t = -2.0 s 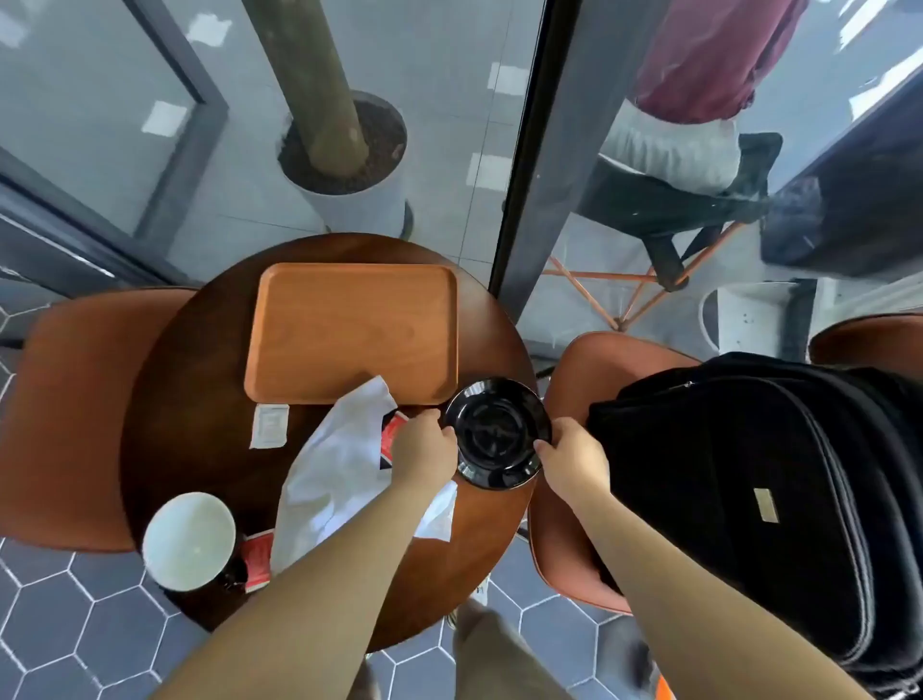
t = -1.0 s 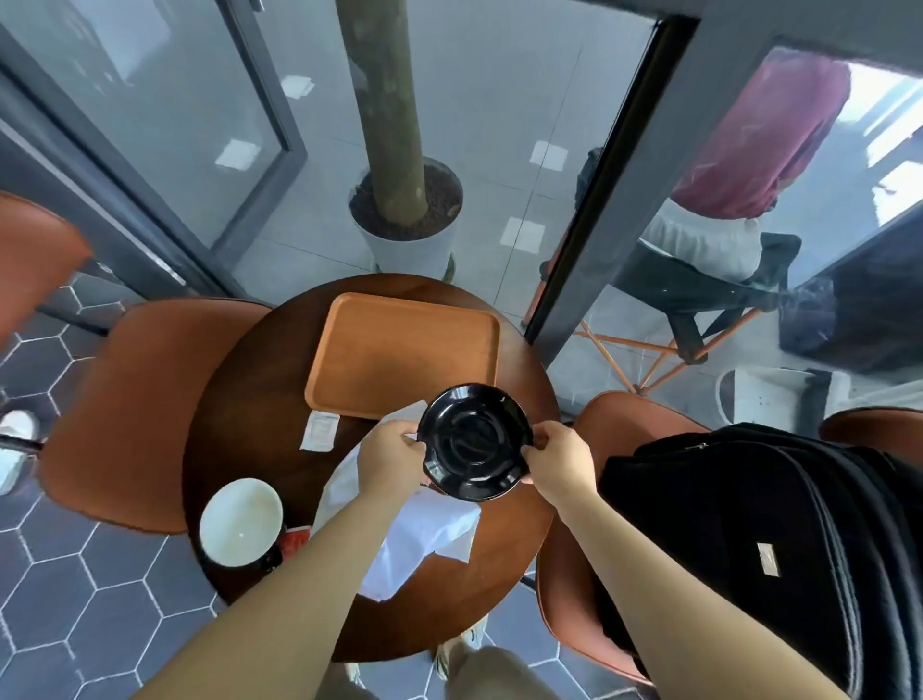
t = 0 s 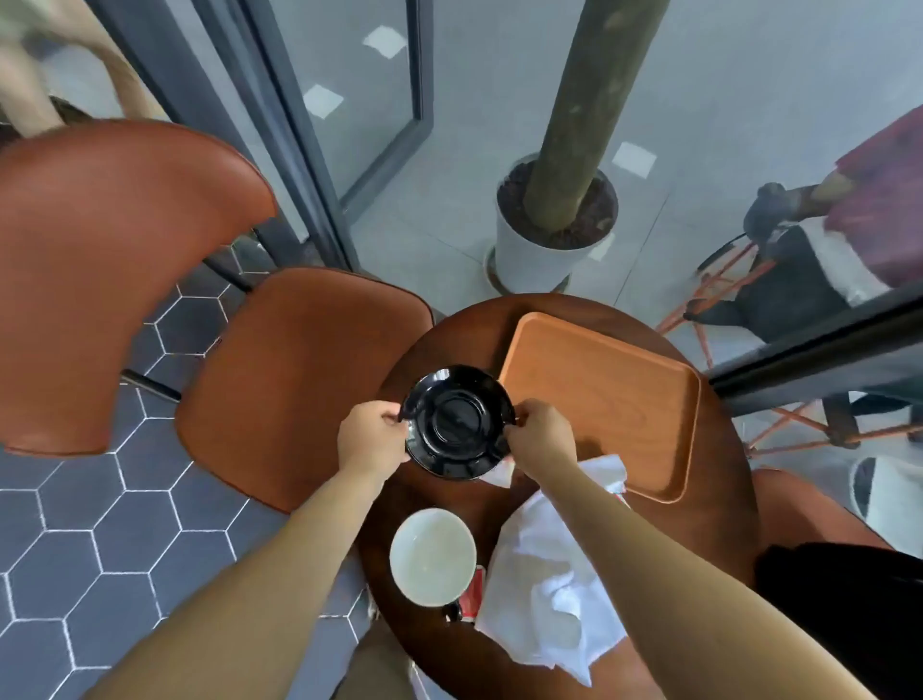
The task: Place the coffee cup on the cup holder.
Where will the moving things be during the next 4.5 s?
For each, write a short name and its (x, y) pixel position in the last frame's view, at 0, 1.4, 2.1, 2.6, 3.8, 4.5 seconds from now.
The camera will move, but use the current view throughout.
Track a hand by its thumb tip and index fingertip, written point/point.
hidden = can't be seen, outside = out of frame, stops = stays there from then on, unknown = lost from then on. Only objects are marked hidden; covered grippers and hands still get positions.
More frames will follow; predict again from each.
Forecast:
black saucer: (457, 421) (427, 407) (428, 394) stops
black coffee cup with white inside: (434, 559) (434, 559) (434, 559) (434, 559) (452, 531) (450, 409)
left hand: (404, 428)/(418, 426) (410, 491)/(402, 459) stops
right hand: (516, 432)/(507, 426) (416, 461)/(432, 384) (414, 448)/(437, 372) (462, 466)/(476, 435) (460, 586)/(462, 602) (455, 456)/(457, 481)

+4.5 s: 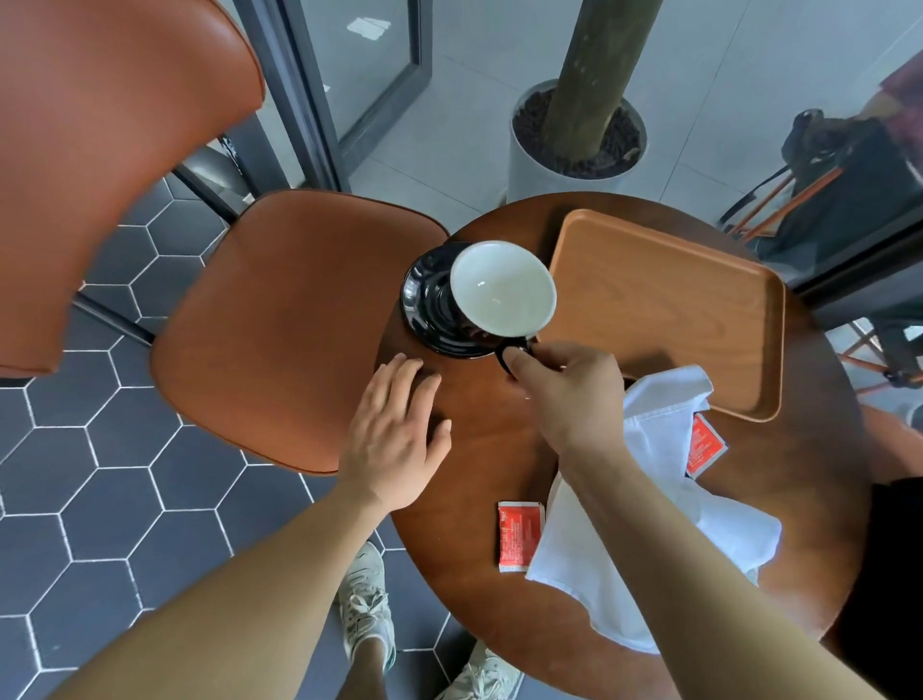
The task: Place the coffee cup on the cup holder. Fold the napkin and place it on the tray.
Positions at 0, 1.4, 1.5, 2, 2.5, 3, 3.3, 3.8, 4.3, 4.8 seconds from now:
black coffee cup with white inside: (502, 293) (470, 284) (470, 284) (470, 284) (471, 283) (475, 281) (480, 281) (478, 283) stops
left hand: (440, 416)/(427, 380) (439, 416)/(426, 380) (440, 415)/(426, 379) (499, 373)/(481, 363) (520, 319)/(498, 331) (504, 322)/(501, 360) (485, 326)/(474, 355) (477, 327)/(464, 336) (458, 329)/(448, 331) (454, 330)/(446, 335)
right hand: (513, 350)/(516, 383) (570, 473)/(598, 407) (570, 471)/(599, 408) (572, 467)/(598, 408) stops

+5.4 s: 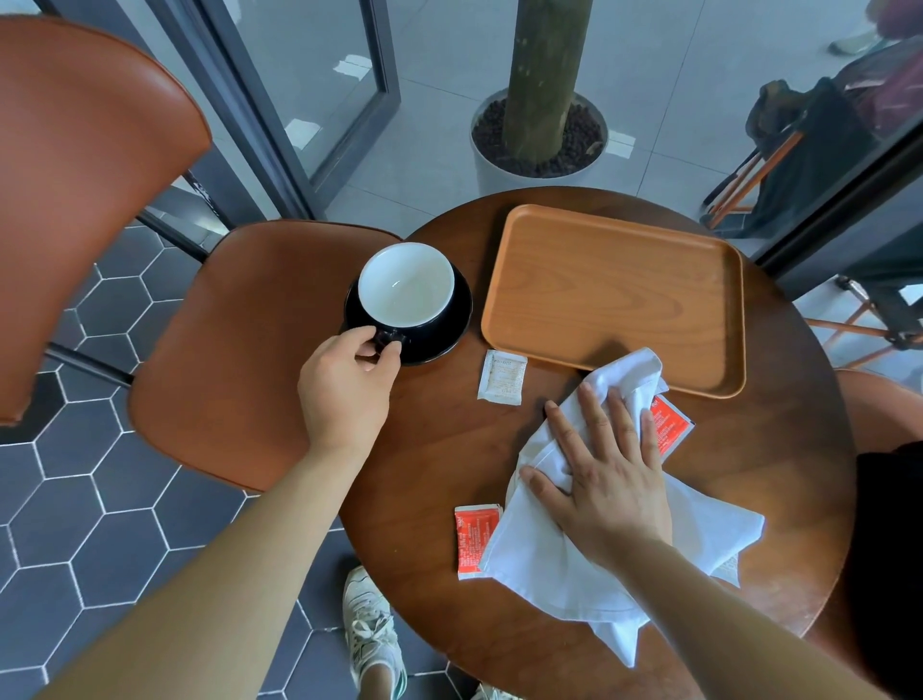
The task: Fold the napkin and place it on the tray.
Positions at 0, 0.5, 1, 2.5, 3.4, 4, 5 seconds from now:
white cloth napkin: (611, 509) (611, 509) (595, 507) (529, 540) (611, 564) (668, 536) (626, 482)
left hand: (391, 339)/(375, 328) (399, 419)/(389, 393) (561, 457)/(536, 429) (568, 368)/(604, 335) (603, 377)/(623, 335) (520, 285)/(523, 294) (570, 411)/(560, 347)
right hand: (532, 463)/(556, 401) (530, 464)/(554, 403) (702, 517)/(724, 484) (637, 478)/(634, 440) (757, 485)/(783, 557) (904, 506)/(916, 519) (718, 436)/(748, 381)

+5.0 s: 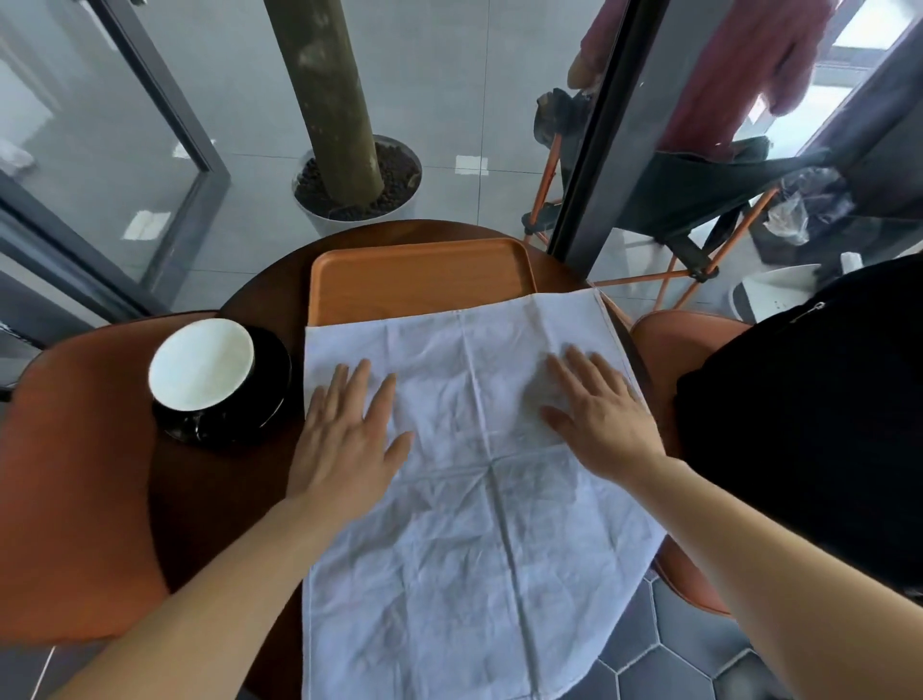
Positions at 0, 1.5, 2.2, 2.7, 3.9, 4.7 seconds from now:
white cloth napkin: (483, 476) (493, 480) (511, 512) (525, 551) (491, 546) (478, 461)
left hand: (407, 431)/(383, 374) (370, 684)/(333, 643) outside/(323, 675) outside (254, 604)/(260, 616) (283, 418)/(293, 418)
right hand: (543, 406)/(554, 351) (635, 594)/(630, 569) (730, 608)/(722, 591) (768, 585)/(772, 592) (739, 497)/(731, 496) (611, 339)/(606, 343)

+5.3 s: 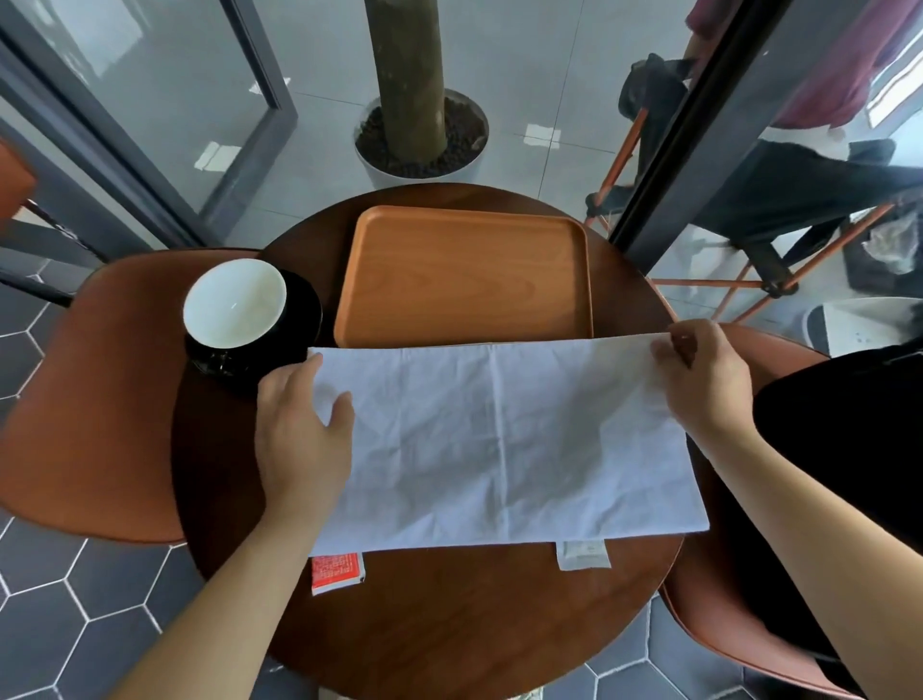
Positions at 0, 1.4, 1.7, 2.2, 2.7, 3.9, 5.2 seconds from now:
white cloth napkin: (499, 445) (465, 483) (465, 484) (466, 499) (502, 487) (571, 470) (544, 478)
left hand: (340, 392)/(317, 359) (271, 571)/(279, 545) (268, 566)/(282, 543) (314, 552)/(328, 515) (460, 534)/(467, 485) (687, 551)/(704, 532) (505, 576)/(494, 521)
right hand: (660, 340)/(668, 336) (579, 513)/(590, 463) (390, 514)/(421, 447) (422, 430)/(415, 431) (425, 365)/(450, 380) (639, 392)/(639, 398) (603, 522)/(603, 474)

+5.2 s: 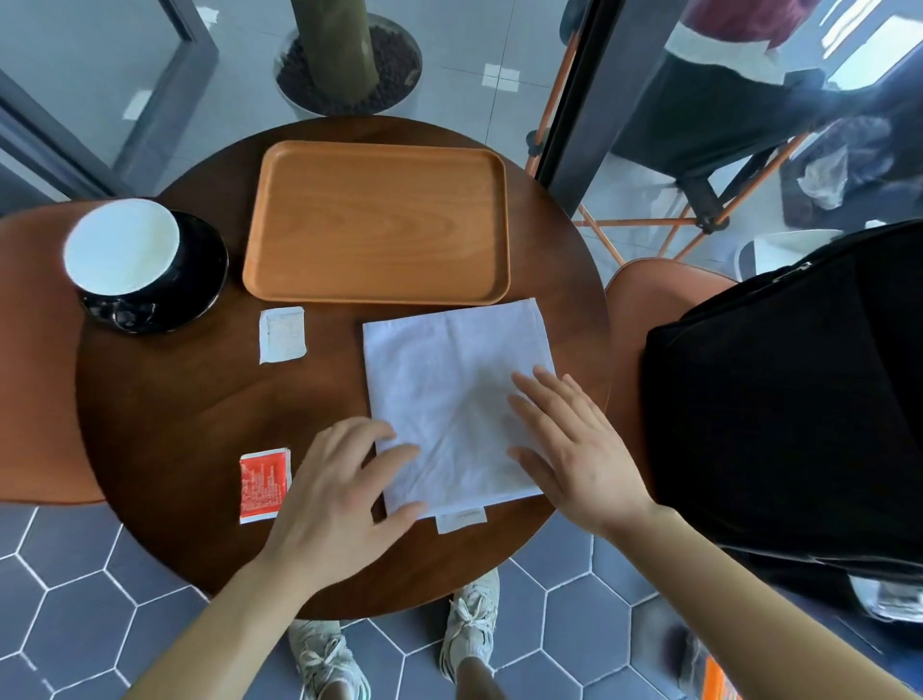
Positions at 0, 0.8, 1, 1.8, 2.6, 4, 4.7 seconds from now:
white cloth napkin: (459, 407) (461, 408) (457, 427) (447, 404) stops
left hand: (420, 497)/(410, 449) (385, 485)/(392, 479) (397, 527)/(394, 483) (369, 439)/(359, 426) (435, 435)/(403, 372) (438, 435)/(392, 371) (384, 427)/(333, 395)
right hand: (513, 443)/(515, 400) (557, 467)/(549, 457) (557, 469)/(550, 463) (510, 347)/(508, 343) (482, 405)/(490, 352) (475, 393)/(497, 335) (453, 377)/(459, 320)

